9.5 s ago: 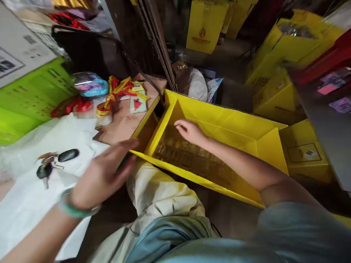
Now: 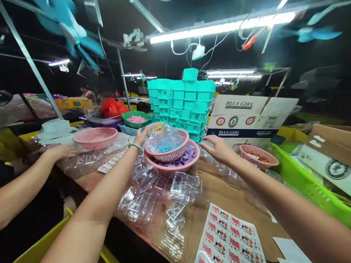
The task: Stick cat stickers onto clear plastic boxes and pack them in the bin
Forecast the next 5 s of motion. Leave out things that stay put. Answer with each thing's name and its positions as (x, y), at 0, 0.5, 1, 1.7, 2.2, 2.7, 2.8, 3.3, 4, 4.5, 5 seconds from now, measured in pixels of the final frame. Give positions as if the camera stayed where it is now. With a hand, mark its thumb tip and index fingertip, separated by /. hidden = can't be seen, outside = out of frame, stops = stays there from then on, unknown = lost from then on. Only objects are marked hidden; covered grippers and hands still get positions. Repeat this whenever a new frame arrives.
cat sticker sheet: (230, 237) (230, 237) (230, 237) (228, 248) (243, 235) (239, 231) (239, 231) (230, 226) (234, 229) (233, 234) (231, 235)
single cat sticker: hidden hidden hidden hidden hidden hidden hidden hidden hidden outside (334, 245)
right hand: (200, 143)/(201, 140) outside/(289, 237) outside outside/(274, 260) outside/(299, 255) outside outside outside outside outside/(292, 262) (338, 246)/(328, 243)

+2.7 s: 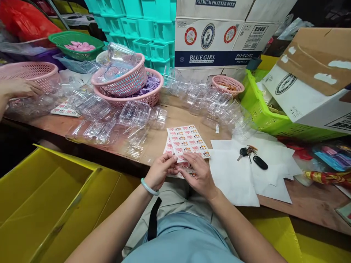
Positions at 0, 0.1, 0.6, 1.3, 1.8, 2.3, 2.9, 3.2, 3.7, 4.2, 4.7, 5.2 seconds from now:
cat sticker sheet: (188, 142) (187, 143) (182, 140) (184, 142) (181, 143) stops
single cat sticker: hidden hidden hidden hidden (197, 151) (240, 136) (280, 141) (290, 130) hidden hidden hidden (271, 134)
single clear plastic box: hidden hidden hidden hidden hidden hidden hidden hidden (252, 132) (250, 133) (247, 142) (241, 145)
left hand: (179, 157)/(177, 161) (180, 157)/(178, 161) (185, 158)/(184, 161) (186, 159)/(184, 165) (192, 154)/(196, 155) (222, 134)/(220, 134) (236, 138)/(237, 130) (239, 134)/(247, 128) (247, 140)/(246, 139) (243, 136)/(246, 131) (230, 141)/(238, 138) (238, 140)/(230, 146)
right hand: (183, 167)/(181, 156) (181, 165)/(180, 158) (185, 160)/(182, 157) (193, 156)/(190, 157) (204, 155)/(202, 146) (241, 136)/(238, 137) (271, 139)/(287, 136) (248, 139)/(288, 129) (249, 146)/(281, 135) (238, 137)/(257, 130) (240, 148)/(265, 139) (232, 156)/(258, 141)

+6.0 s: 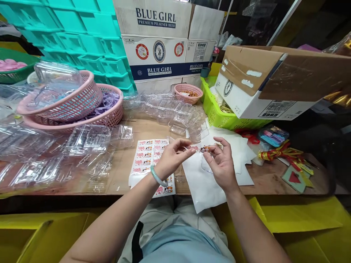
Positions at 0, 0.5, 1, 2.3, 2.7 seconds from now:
single cat sticker: (200, 149) (222, 153) (211, 153) (176, 169) (176, 169)
single clear plastic box: (207, 161) (207, 161) (201, 160) (176, 167) (176, 168)
left hand: (196, 149)/(191, 143) (210, 153)/(209, 146) (194, 148)/(197, 149) (168, 169)/(171, 158) (168, 168)/(171, 158)
right hand: (206, 153)/(215, 138) (228, 156)/(227, 156) (211, 159)/(209, 152) (179, 166)/(183, 168) (179, 167)/(181, 169)

